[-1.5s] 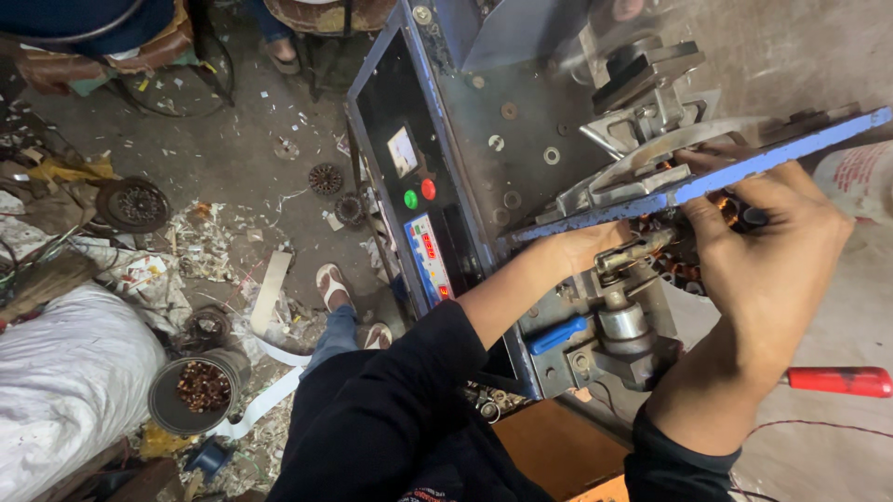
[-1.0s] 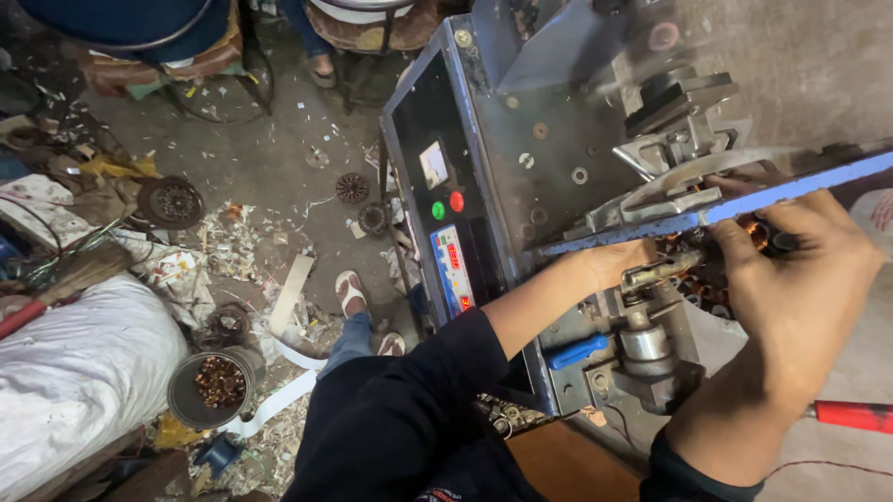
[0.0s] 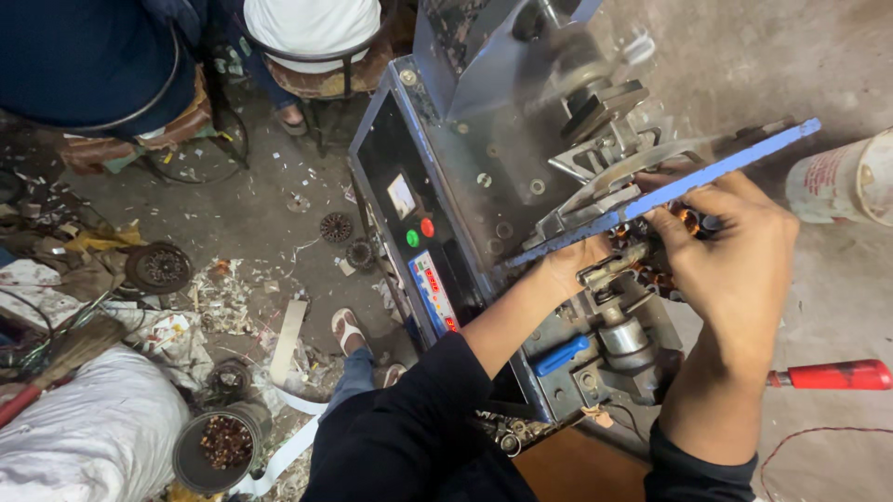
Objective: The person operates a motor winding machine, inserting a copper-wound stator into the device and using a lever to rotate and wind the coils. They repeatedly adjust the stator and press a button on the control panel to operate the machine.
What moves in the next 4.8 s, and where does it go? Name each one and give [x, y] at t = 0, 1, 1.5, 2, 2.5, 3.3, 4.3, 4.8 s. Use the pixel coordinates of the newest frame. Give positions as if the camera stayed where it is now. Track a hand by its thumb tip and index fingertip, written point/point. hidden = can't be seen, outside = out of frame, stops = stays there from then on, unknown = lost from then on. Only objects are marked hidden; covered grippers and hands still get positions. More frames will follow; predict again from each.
copper-wound stator on a shaft: [675, 240] [659, 237] [652, 227] [660, 237] [650, 239] [655, 265] [643, 263] [667, 280]
perforated metal winding arm with counterweight: hidden [632, 69] [653, 77] [663, 68] stops
left hand: [582, 224]/[623, 187] [549, 113]/[570, 84] [518, 30]/[527, 81] [594, 301]/[582, 241] [639, 279]/[620, 232] [634, 293]/[639, 247] [623, 308]/[639, 260] [633, 304]/[659, 238]
right hand: [654, 212]/[653, 171] [646, 218]/[650, 184] [643, 216]/[648, 183] [644, 218]/[646, 181] [648, 228]/[662, 193] [640, 278]/[697, 246] [643, 273]/[665, 260] [677, 285]/[692, 278]

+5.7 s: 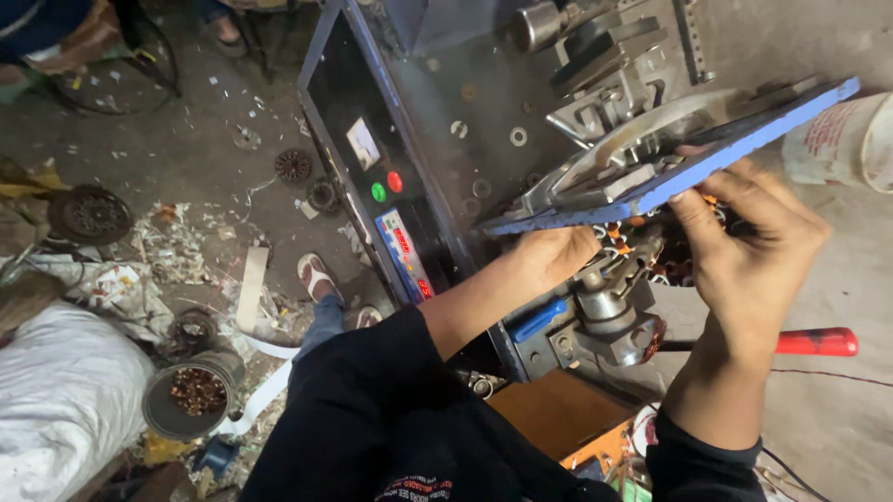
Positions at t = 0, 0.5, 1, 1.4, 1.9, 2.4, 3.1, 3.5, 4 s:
copper-wound stator on a shaft: [667, 231] [671, 227] [679, 214] [679, 212] hidden hidden [666, 218] [676, 203] [672, 204]
left hand: [591, 190]/[616, 174] [588, 188]/[605, 177] [590, 183]/[607, 167] [591, 198]/[612, 194] [443, 255]/[422, 231] [420, 270]/[384, 223] [596, 203]/[609, 176] [610, 161]/[624, 138] [598, 165]/[638, 151]
right hand: [674, 181]/[698, 155] [665, 178]/[678, 153] [674, 162]/[673, 135] [668, 180]/[657, 150] unknown

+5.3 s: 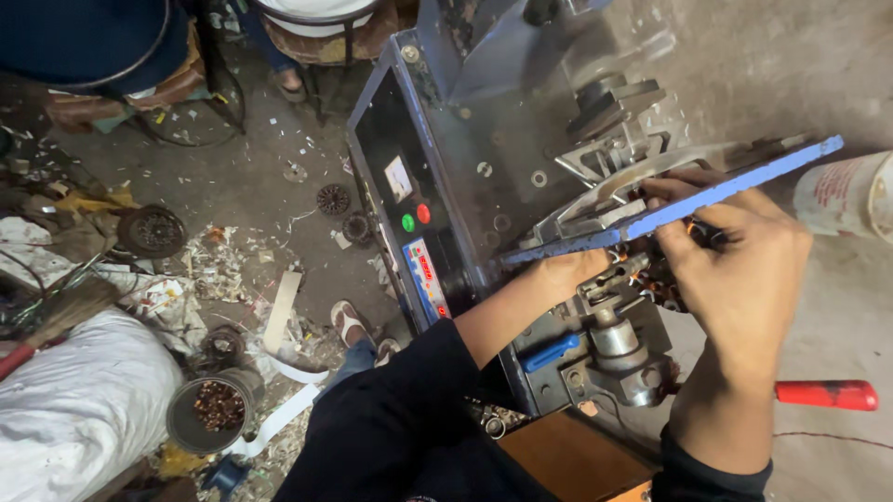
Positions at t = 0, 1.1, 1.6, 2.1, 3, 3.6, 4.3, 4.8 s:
left hand: [565, 248]/[624, 204] [595, 219]/[625, 201] [592, 223]/[616, 203] [613, 212]/[634, 199] [611, 211]/[629, 202] [596, 219]/[628, 197] [610, 213]/[655, 193] [615, 205]/[655, 196]
right hand: [660, 215]/[663, 178] [663, 212]/[663, 176] [661, 214]/[664, 175] [659, 218]/[665, 176] [659, 207]/[658, 179] [656, 200]/[660, 175] [679, 193]/[678, 169] [682, 192]/[677, 174]

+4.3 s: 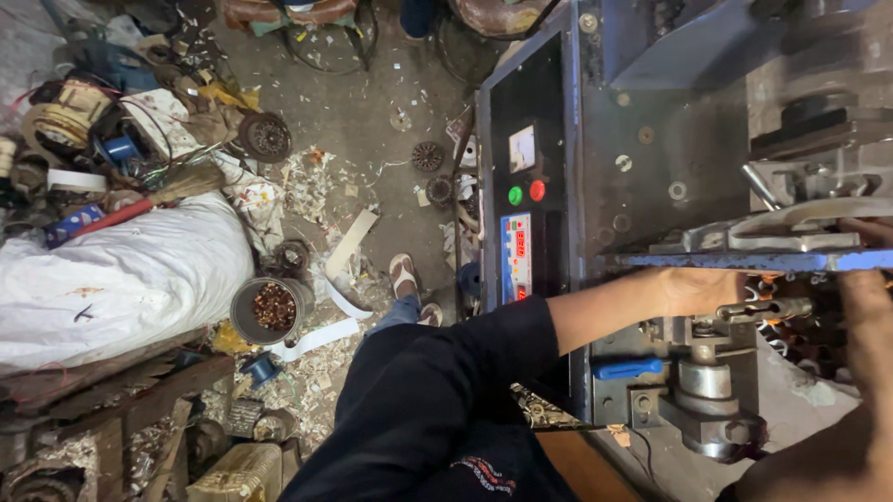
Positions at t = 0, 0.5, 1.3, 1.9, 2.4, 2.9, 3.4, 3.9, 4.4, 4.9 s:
copper-wound stator on a shaft: [816, 307] [816, 307] [820, 309] [824, 319] [823, 318] [821, 317] [819, 321] [827, 318] [834, 321] [838, 321]
left hand: [745, 250]/[805, 245] [751, 243]/[802, 249] [768, 244]/[792, 243] [743, 256]/[769, 246] [739, 255]/[775, 247] [750, 246]/[773, 247] [731, 241]/[765, 239] [742, 250]/[770, 246] [750, 250]/[783, 249] [713, 276]/[769, 250]
right hand: [847, 251]/[852, 225] [849, 251]/[846, 231] [848, 248]/[848, 225] [843, 271]/[865, 228] [839, 268]/[864, 224] [849, 263]/[869, 219] [846, 260]/[867, 225] [847, 264]/[871, 222] [844, 266]/[872, 223] [851, 274]/[876, 219]

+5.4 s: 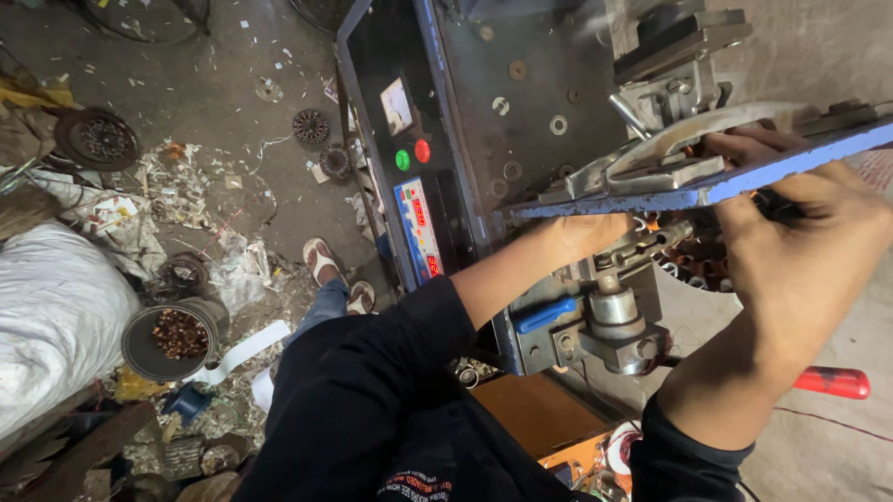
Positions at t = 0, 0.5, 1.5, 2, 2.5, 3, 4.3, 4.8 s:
copper-wound stator on a shaft: [712, 229] [713, 226] [710, 216] [700, 208] [691, 213] [691, 218] [684, 235] [667, 243]
perforated metal winding arm with counterweight: hidden hidden hidden hidden [571, 75] outside stops
left hand: [624, 188]/[651, 167] [623, 192]/[650, 163] [481, 197]/[501, 194] [508, 34]/[521, 23] [567, 39]/[574, 40] [550, 73]/[498, 1] [644, 262]/[644, 216] [636, 267]/[656, 228]
right hand: [719, 181]/[731, 132] [717, 181]/[731, 129] [703, 176]/[714, 139] [700, 177]/[712, 138] [698, 172]/[710, 133] [703, 167]/[719, 133] [674, 238]/[721, 227] [666, 256]/[723, 246]

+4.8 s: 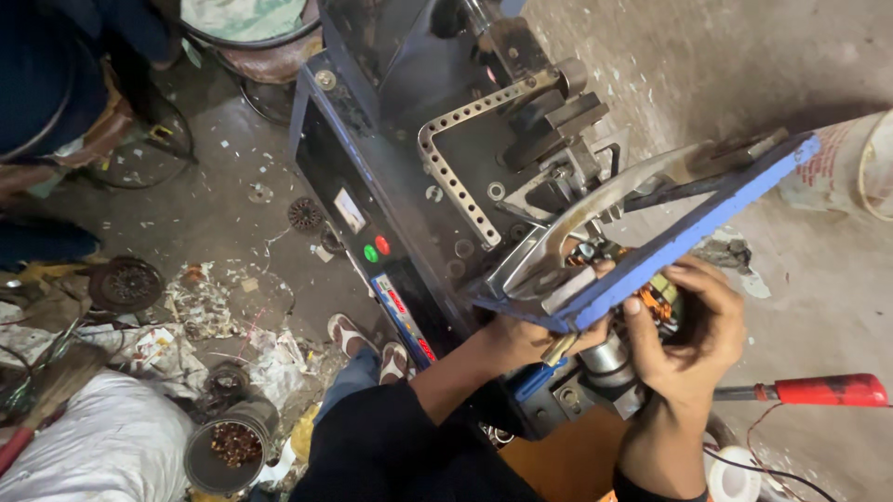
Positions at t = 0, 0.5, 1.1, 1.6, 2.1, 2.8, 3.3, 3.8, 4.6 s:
copper-wound stator on a shaft: [628, 286] [635, 296] [631, 298] [628, 297] [635, 293] [639, 291] [639, 294] [629, 285] [650, 265]
left hand: [608, 313]/[607, 279] [610, 327]/[616, 296] [612, 327]/[619, 297] [609, 332]/[618, 304] [610, 333]/[622, 306] [612, 319]/[608, 278] [605, 319]/[609, 273] [605, 306]/[605, 263] [587, 219]/[603, 208]
right hand: [633, 297]/[682, 277] [637, 311]/[691, 290] [634, 302]/[685, 286] [633, 306]/[672, 281] [635, 298]/[653, 290] [618, 302]/[693, 255] [619, 304]/[682, 261] [606, 280]/[634, 265] [640, 254]/[661, 213]

